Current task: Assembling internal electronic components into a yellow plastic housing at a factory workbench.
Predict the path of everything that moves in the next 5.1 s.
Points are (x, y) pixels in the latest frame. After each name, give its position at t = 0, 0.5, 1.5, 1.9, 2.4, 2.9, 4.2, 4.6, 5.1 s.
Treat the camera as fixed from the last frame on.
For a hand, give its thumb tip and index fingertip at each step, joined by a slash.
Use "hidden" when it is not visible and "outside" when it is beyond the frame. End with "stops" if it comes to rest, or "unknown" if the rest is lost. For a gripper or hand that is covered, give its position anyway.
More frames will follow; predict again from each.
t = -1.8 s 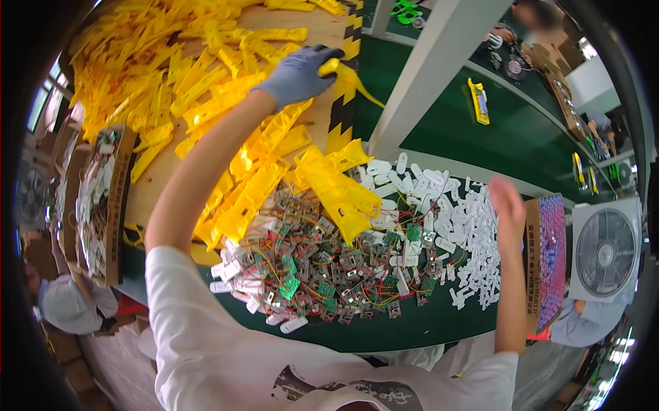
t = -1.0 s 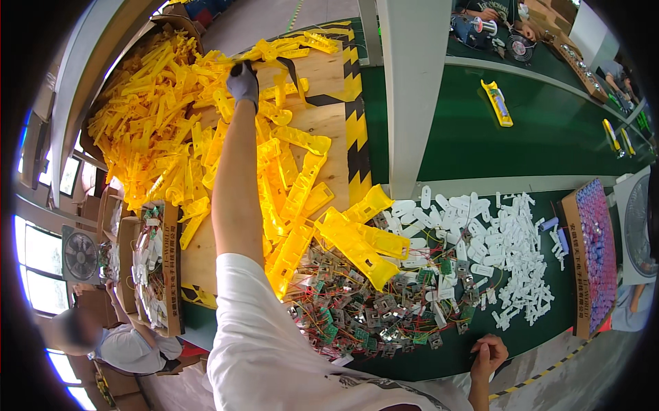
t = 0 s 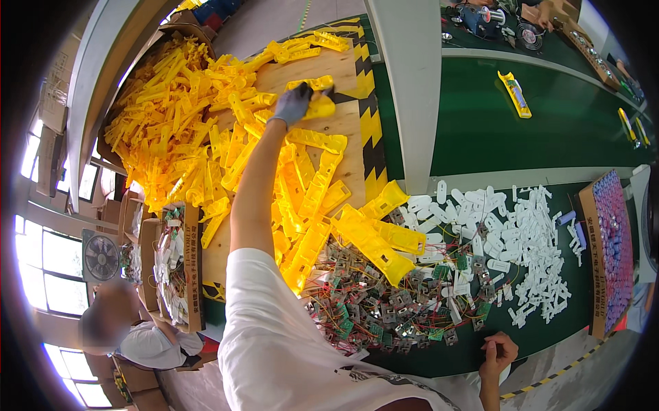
yellow plastic housing: (317, 108) (179, 146) (228, 152) (400, 358) (480, 353) (514, 344) (444, 351) (414, 348) (422, 342)
green circuit board with wires and white module: hidden hidden hidden hidden hidden hidden (459, 263) (453, 270) (567, 276)
left hand: (310, 92)/(305, 91) (228, 109)/(213, 110) (205, 118)/(241, 128) (386, 338)/(415, 335) (473, 359)/(480, 338) (499, 371)/(488, 325) (453, 369)/(428, 335) (406, 359)/(430, 337) (433, 364)/(437, 342)
right hand: (491, 340)/(487, 340) (491, 338)/(487, 338) (526, 337)/(519, 330) (442, 378)/(456, 358) (489, 379)/(497, 354) (506, 379)/(510, 338) (467, 299)/(479, 274) (452, 277)/(462, 271) (567, 280)/(559, 262)

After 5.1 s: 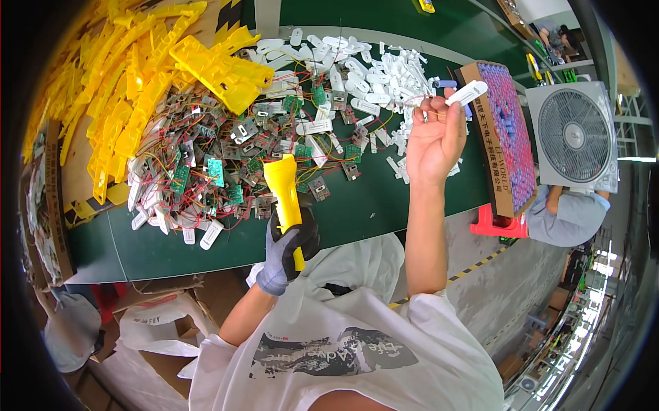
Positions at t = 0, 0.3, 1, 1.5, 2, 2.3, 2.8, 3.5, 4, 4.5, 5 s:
yellow plastic housing: (287, 206) (299, 203) (273, 207) (272, 202) (246, 165) (230, 168) (239, 160) (231, 155) (287, 189) (313, 200) (312, 199)
green circuit board with wires and white module: (458, 98) (429, 185) (379, 205) (381, 196) (391, 228) (389, 231) (380, 243) (370, 250) (376, 221) (338, 199) (340, 197)
left hand: (308, 232)/(307, 205) (301, 218)/(297, 188) (304, 201)/(287, 180) (290, 211)/(290, 186) (271, 167)/(246, 156) (244, 169)/(222, 151) (247, 162)/(232, 145) (241, 161)/(224, 138) (298, 220)/(269, 158) (312, 199)/(308, 190) (309, 198)/(310, 178)
right hand: (459, 108)/(444, 91) (426, 192)/(419, 172) (348, 222)/(360, 200) (331, 234)/(342, 218) (369, 236)/(366, 222) (372, 242)/(374, 216) (379, 249)/(353, 211) (357, 251)/(340, 227) (378, 203)/(356, 207) (343, 183)/(340, 207) (346, 194)/(350, 204)

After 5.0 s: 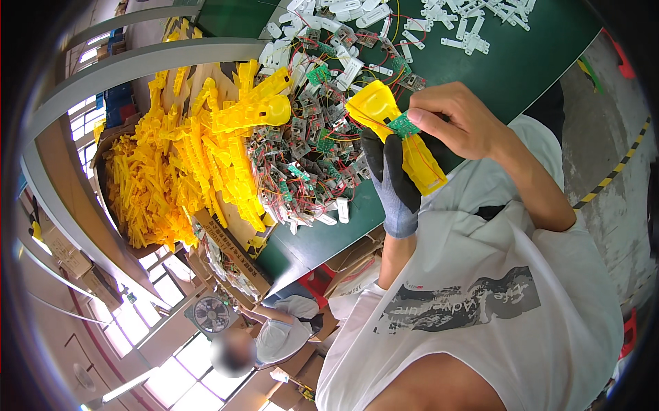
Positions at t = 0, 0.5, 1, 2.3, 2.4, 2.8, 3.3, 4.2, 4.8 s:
yellow plastic housing: (397, 136) (403, 134) (404, 132) (401, 144) (397, 144) (402, 132) (434, 130) (442, 136) (442, 141)
green circuit board with wires and white module: (405, 124) (397, 121) (396, 120) (397, 139) (396, 140) (376, 133) hidden hidden hidden
small white plastic clip: hidden hidden hidden hidden hidden hidden hidden (486, 46) (510, 34)
left hand: (389, 139)/(385, 117) (374, 142)/(384, 114) (389, 132)/(395, 117) (396, 150)/(386, 131) (393, 154)/(379, 134) (373, 195)/(339, 184) (432, 147)/(427, 132) (437, 161)/(430, 144) (439, 160)/(428, 148)
right hand: (413, 115)/(435, 118) (407, 111)/(425, 113) (409, 109)/(425, 112) (410, 135)/(425, 137) (413, 136)/(423, 135) (440, 146)/(441, 109) (459, 142)/(451, 109) (493, 41)/(501, 40) (522, 44)/(520, 34)

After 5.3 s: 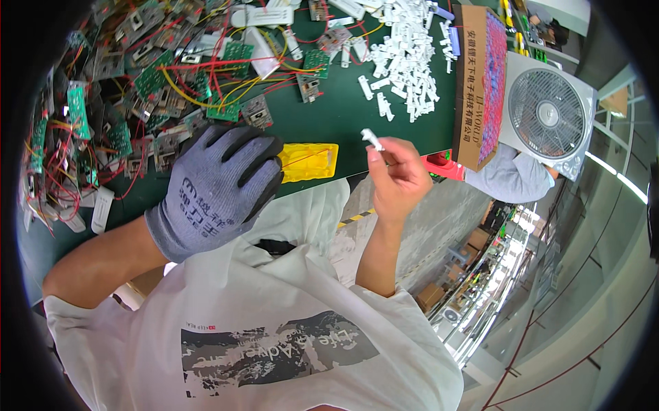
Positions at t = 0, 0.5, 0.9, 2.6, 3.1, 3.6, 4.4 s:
small white plastic clip: (372, 140) (339, 172) (337, 167) (321, 159) (334, 161) (341, 160) (334, 153)
purple battery with leads: hidden hidden hidden (475, 19) (475, 19) (475, 19) (440, 20)
left hand: (266, 184)/(270, 166) (267, 186)/(275, 163) (266, 189)/(274, 167) (250, 182)/(261, 166) (266, 182)/(272, 164) (269, 180)/(280, 161) (264, 164)/(266, 146)
right hand: (370, 152)/(381, 141) (349, 167)/(354, 161) (342, 170)/(343, 156) unknown

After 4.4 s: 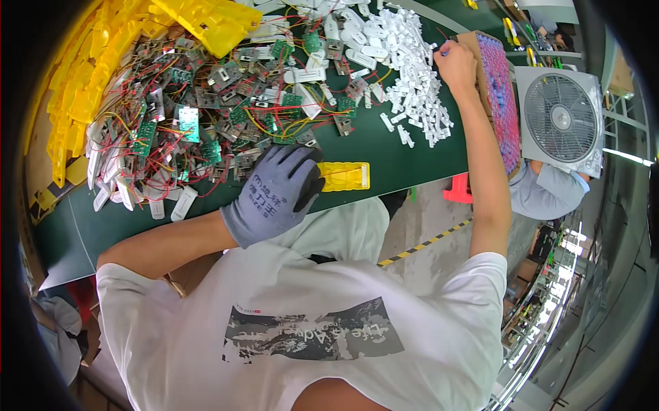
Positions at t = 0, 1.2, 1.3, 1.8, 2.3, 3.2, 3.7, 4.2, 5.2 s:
yellow plastic housing: (321, 177) (322, 179) (322, 179) (335, 172) (307, 163) (322, 165) (322, 162) (330, 178) (317, 171)
green circuit board with wires and white module: hidden hidden hidden (339, 172) (314, 157) (329, 165) (329, 159) (336, 179) (322, 165)
purple battery with leads: (443, 53) (341, 181) (342, 182) (365, 186) (302, 194) (310, 191) (313, 179) (314, 198) hidden
left hand: (311, 186)/(312, 171) (307, 194)/(314, 176) (307, 195)/(315, 175) (318, 254)/(334, 252) (314, 209)/(305, 138) (308, 207)/(329, 156) (318, 189)/(335, 147) (324, 210)/(346, 159) (318, 185)/(324, 147)
right hand: (437, 52)/(443, 50) (345, 191)/(345, 180) (344, 190)/(342, 183) (348, 200)/(360, 187) (318, 230)/(327, 199) (412, 105)/(416, 102) unknown

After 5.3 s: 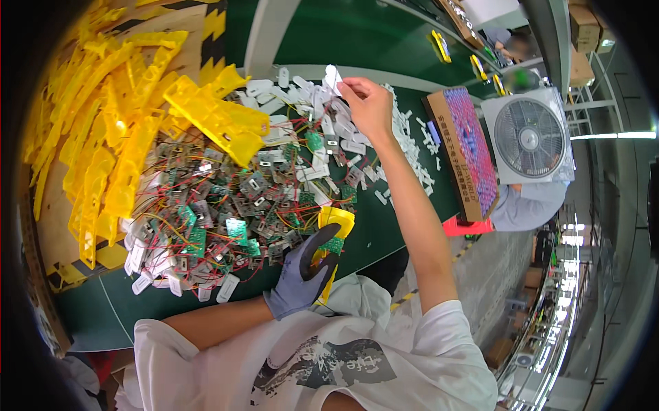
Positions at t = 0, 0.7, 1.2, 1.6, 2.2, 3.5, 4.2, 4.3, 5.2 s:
yellow plastic housing: (329, 250) (333, 250) (335, 263) (339, 262) (329, 260) (317, 254) (336, 249) (370, 227) (349, 31)
green circuit board with wires and white module: (333, 245) (334, 248) (339, 260) (341, 265) (331, 262) (324, 256) (337, 249) (373, 225) hidden
purple battery with leads: hidden hidden hidden hidden hidden hidden (348, 277) (378, 254) (349, 26)
white oval switch cover: (333, 79) (359, 284) (349, 285) (354, 280) (342, 269) (330, 265) (350, 250) (387, 226) hidden
left hand: (334, 262)/(334, 230) (329, 260)/(334, 232) (330, 268)/(338, 250) (336, 271)/(342, 253) (331, 271)/(334, 247) (319, 272)/(324, 244) (321, 291)/(315, 241) (324, 289)/(322, 239) (344, 279)/(352, 258)
right hand: (342, 87)/(345, 84) (365, 280)/(369, 277) (346, 288)/(359, 281) (348, 286)/(361, 269) (326, 288)/(346, 256) (327, 285)/(336, 253) (334, 280)/(363, 254) (360, 255)/(389, 233) (339, 46)/(357, 38)

